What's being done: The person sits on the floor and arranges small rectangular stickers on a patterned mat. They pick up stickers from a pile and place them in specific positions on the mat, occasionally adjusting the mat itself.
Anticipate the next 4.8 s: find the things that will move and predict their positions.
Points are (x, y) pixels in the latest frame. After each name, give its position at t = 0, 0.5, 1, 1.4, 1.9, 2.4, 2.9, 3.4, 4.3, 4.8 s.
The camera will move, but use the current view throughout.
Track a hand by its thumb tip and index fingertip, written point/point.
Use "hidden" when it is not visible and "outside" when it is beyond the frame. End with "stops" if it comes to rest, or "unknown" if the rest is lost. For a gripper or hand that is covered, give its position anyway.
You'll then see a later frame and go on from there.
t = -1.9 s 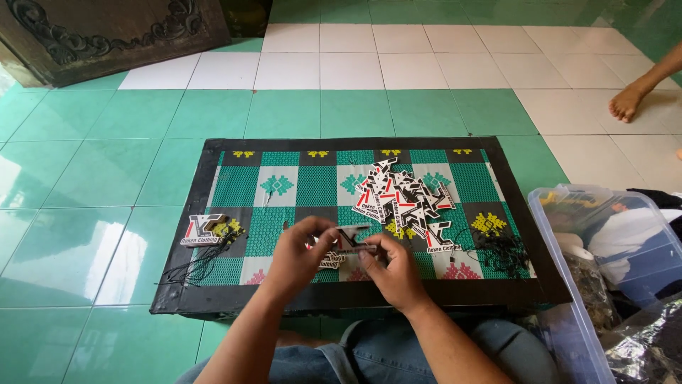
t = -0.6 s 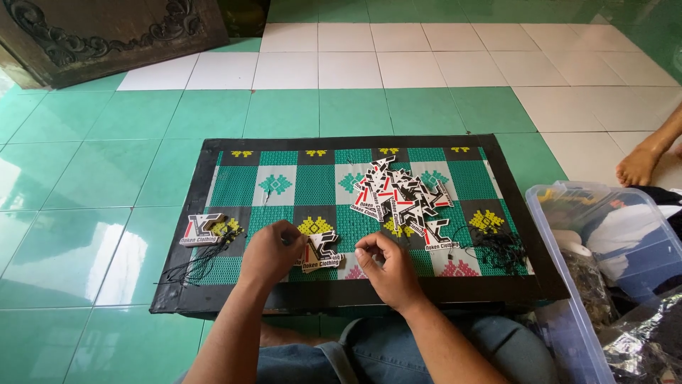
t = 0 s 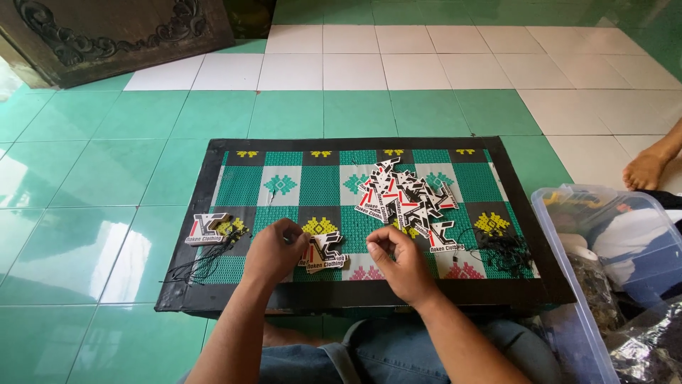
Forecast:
Noken Clothing logo sticker: hidden (424, 220) (420, 219) (413, 215) (363, 234) (334, 253) (322, 248) stops
left hand: (304, 237)/(301, 235) (303, 231)/(298, 230) (305, 229)/(301, 227) (303, 226)/(300, 225) (305, 228)/(301, 225) (303, 227)/(301, 225) (280, 217)/(275, 212) (180, 240)/(196, 255) (150, 231)/(192, 262) (142, 235)/(172, 253)
right hand: (370, 242)/(365, 240) (432, 218)/(430, 212) (415, 229)/(419, 201) (414, 225)/(422, 212) (366, 235)/(353, 223) (335, 246)/(317, 241) (361, 232)/(342, 227) (545, 221)/(544, 224) (546, 215)/(545, 223) (537, 217)/(537, 222)

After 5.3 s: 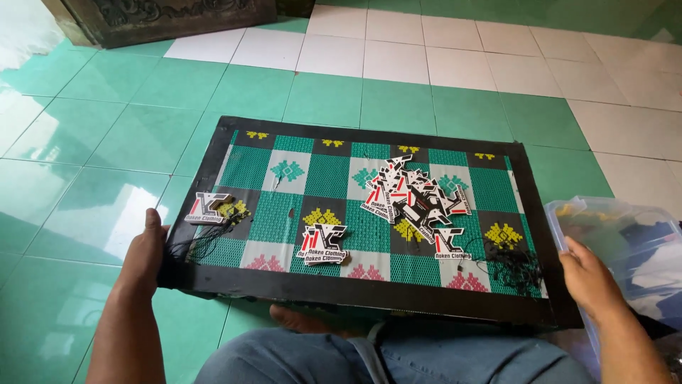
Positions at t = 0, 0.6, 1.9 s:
clear plastic storage bin: (629, 272) (628, 274) (618, 281)
right hand: (564, 252)/(565, 238) (594, 267)/(602, 246) (548, 236)/(551, 229)

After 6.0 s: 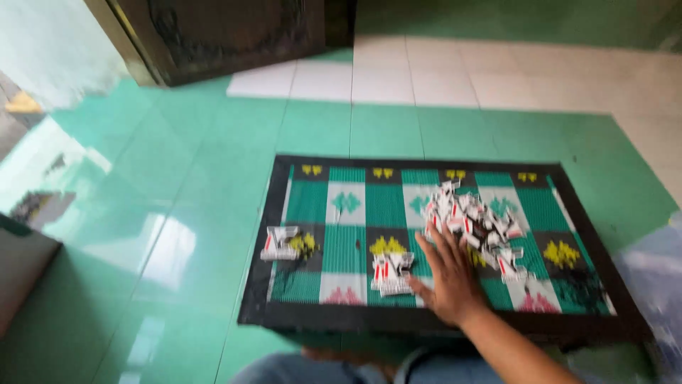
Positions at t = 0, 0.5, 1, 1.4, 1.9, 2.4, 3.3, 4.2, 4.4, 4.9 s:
low black table with checkered mat top: (428, 241) (420, 200) (414, 200) (418, 194) (407, 193) (415, 196) stops
stack of logo stickers: (394, 275) (394, 275) (394, 275) (394, 275) (394, 275) (394, 275) (394, 275) (394, 275) (376, 227) (378, 228)
Noken Clothing logo sticker: hidden hidden hidden hidden hidden hidden (417, 205) (378, 222) stops
right hand: (408, 278)/(417, 233) (386, 231)/(403, 192) (393, 228)/(403, 190) (605, 204)/(611, 215) (599, 214)/(594, 225) (531, 210)/(541, 195) (430, 201)/(423, 196) (377, 249)/(380, 199) (384, 246)/(381, 202) (382, 247)/(378, 207)

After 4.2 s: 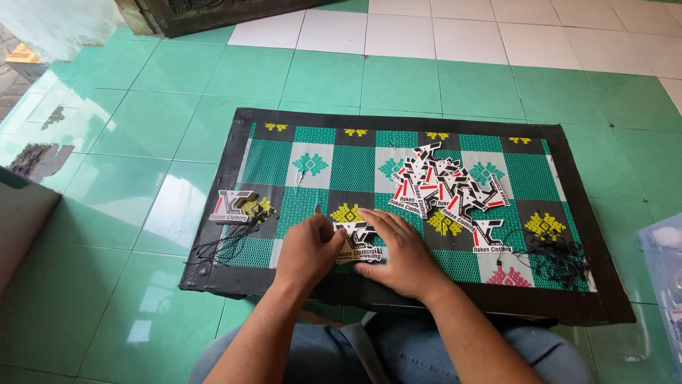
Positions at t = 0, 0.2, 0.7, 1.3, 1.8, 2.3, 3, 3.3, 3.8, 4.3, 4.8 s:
Noken Clothing logo sticker: hidden hidden hidden hidden hidden (460, 212) (462, 213) (463, 214) (427, 221) (354, 240) (354, 242)
left hand: (344, 232)/(335, 237) (352, 248)/(339, 215) (354, 266)/(345, 225) (360, 266)/(352, 216) (359, 256)/(354, 206) (348, 242)/(352, 230) (346, 236)/(346, 223) (357, 265)/(349, 215) (352, 270)/(351, 209) (338, 274)/(344, 201) (339, 269)/(344, 203)
right hand: (356, 271)/(360, 213) (365, 265)/(361, 216) (361, 271)/(357, 223) (356, 254)/(361, 237) (369, 250)/(361, 225) (364, 248)/(350, 229) (449, 223)/(460, 194) (452, 228)/(469, 194) (418, 237)/(426, 202) (350, 259)/(346, 219) (351, 259)/(344, 220)

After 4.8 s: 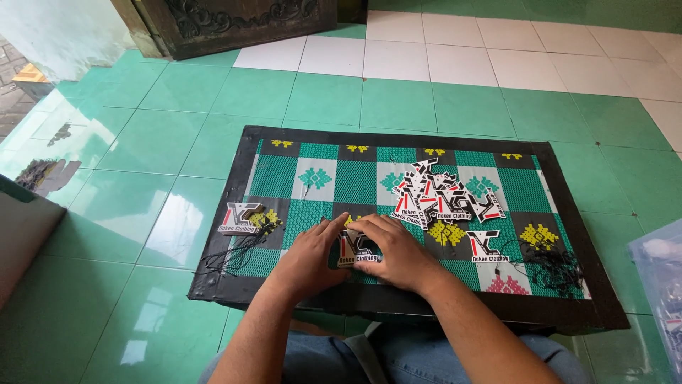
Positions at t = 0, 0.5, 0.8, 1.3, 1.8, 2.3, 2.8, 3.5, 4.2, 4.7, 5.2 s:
Noken Clothing logo sticker: (487, 246) (487, 246) (488, 247) (489, 248) (457, 243) (361, 244) (356, 251) stops
Noken Clothing logo sticker: hidden hidden hidden hidden hidden hidden (413, 211) (414, 211) (404, 246) (406, 260) (406, 292)
left hand: (343, 275)/(349, 212) (344, 274)/(347, 224) (345, 275)/(346, 228) (346, 276)/(347, 229) (349, 275)/(347, 228) (350, 276)/(346, 225) (347, 272)/(347, 230) stops
right hand: (355, 266)/(348, 228) (359, 271)/(355, 232) (433, 260)/(426, 229) (487, 265)/(483, 232) (459, 236)/(451, 227) (359, 231)/(356, 225) (351, 238)/(351, 236) (433, 230)/(416, 198) (410, 243)/(392, 227) (408, 258)/(392, 241) (396, 308)/(390, 268)

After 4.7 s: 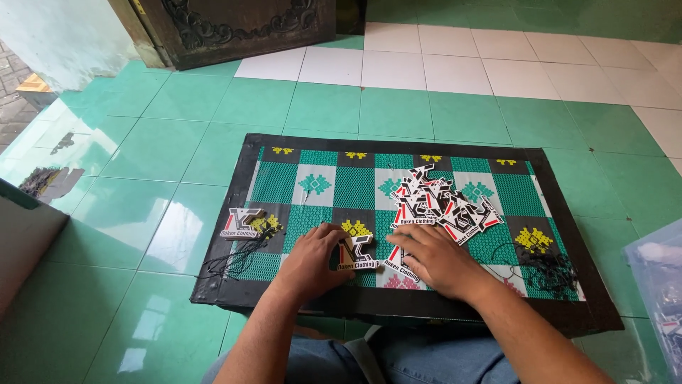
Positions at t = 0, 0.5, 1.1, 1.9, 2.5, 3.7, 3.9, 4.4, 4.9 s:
Noken Clothing logo sticker: (405, 262) (405, 293) (409, 302) (376, 260) (358, 253) stops
Noken Clothing logo sticker: (460, 225) (460, 225) (460, 225) (460, 225) (460, 225) (447, 223) (410, 245) (405, 266) (416, 283)
right hand: (407, 261)/(391, 245) (395, 311)/(389, 271) (403, 324)/(392, 273) (373, 285)/(365, 243) (356, 278)/(351, 244) (435, 235)/(443, 216) (404, 257)/(410, 232) (406, 294)/(402, 250) (410, 302)/(408, 269)

